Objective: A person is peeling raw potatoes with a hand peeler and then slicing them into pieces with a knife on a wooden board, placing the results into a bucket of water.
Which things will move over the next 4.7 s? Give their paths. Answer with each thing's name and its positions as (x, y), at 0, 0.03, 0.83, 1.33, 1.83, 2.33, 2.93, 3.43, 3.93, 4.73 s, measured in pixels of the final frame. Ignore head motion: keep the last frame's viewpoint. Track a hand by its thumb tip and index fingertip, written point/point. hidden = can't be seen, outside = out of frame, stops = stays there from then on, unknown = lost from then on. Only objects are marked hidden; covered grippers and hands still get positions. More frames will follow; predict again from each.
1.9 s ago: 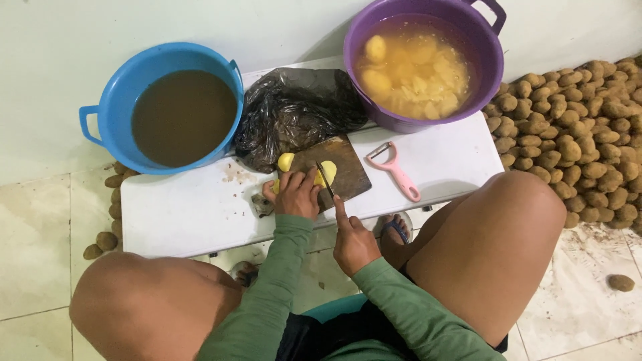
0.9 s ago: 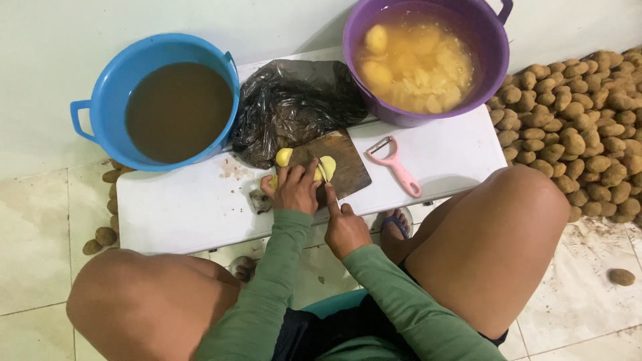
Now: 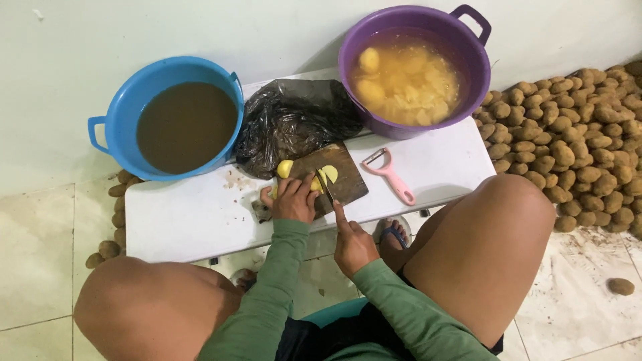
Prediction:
right hand: (343, 234)/(337, 201) (343, 234)/(336, 201) (338, 237)/(332, 200) (334, 225)/(326, 192) (347, 233)/(341, 201) (340, 232)/(333, 200) (339, 231)/(331, 199) (338, 232)/(331, 198) (337, 229)/(328, 194) (342, 229)/(333, 199)

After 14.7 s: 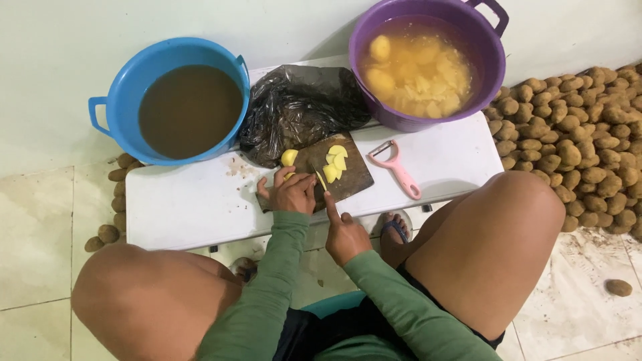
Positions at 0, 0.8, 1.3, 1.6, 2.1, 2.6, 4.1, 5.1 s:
kitchen knife: (322, 185) (327, 187) (326, 186) (325, 185) (327, 183) (325, 184) (325, 192) (335, 192)
right hand: (336, 229)/(329, 193) (343, 232)/(336, 199) (341, 231)/(334, 198) (340, 230)/(334, 197) (343, 231)/(336, 199) (339, 231)/(333, 199) (346, 233)/(337, 203) (353, 227)/(345, 195)

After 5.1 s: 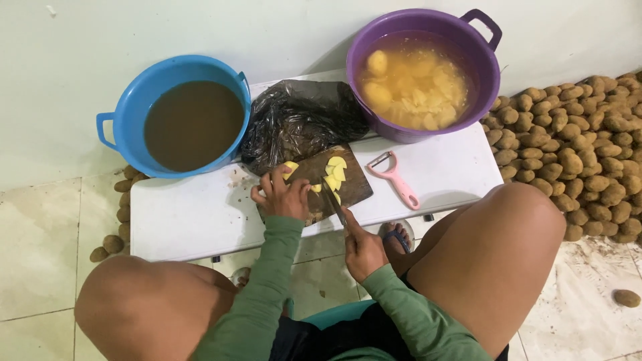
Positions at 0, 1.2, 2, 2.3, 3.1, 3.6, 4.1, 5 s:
kitchen knife: (334, 203) (321, 200) (326, 199) (321, 199) (319, 198) (330, 195) (346, 208) (329, 195)
left hand: (309, 185)/(304, 188) (308, 187)/(309, 192) (310, 190)/(310, 192) (307, 190)/(309, 192) (307, 191)/(309, 192) (317, 194)/(314, 183) (332, 179)/(313, 163) (287, 213)/(275, 196)
right hand: (353, 237)/(345, 205) (338, 248)/(325, 211) (345, 250)/(334, 212) (339, 249)/(326, 211) (337, 246)/(325, 208) (345, 232)/(335, 202) (368, 246)/(351, 224) (354, 236)/(341, 200)

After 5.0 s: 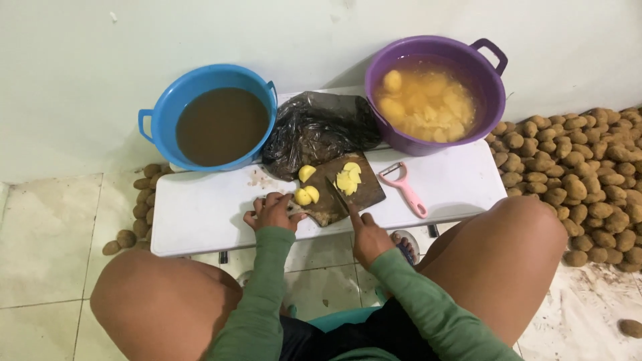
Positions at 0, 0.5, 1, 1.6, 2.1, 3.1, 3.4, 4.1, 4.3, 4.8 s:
peeled potato chunk: (311, 194) (311, 194) (302, 190) (306, 191) (319, 188) (326, 188) stops
left hand: (299, 214)/(289, 197) (284, 208)/(281, 193) (291, 198)/(291, 181) (308, 197)/(302, 181) (322, 198)/(315, 179) (324, 198)/(318, 188) (321, 199)/(320, 189) (320, 199)/(320, 190) (322, 199)/(321, 188) (325, 196)/(320, 187)
right hand: (362, 237)/(351, 203) (356, 239)/(353, 200) (355, 224)/(351, 196) (353, 221)/(350, 197) (354, 217)/(352, 194) (348, 234)/(341, 198) (346, 237)/(339, 202) (345, 243)/(337, 204) (344, 241)/(337, 203) (347, 235)/(341, 200)

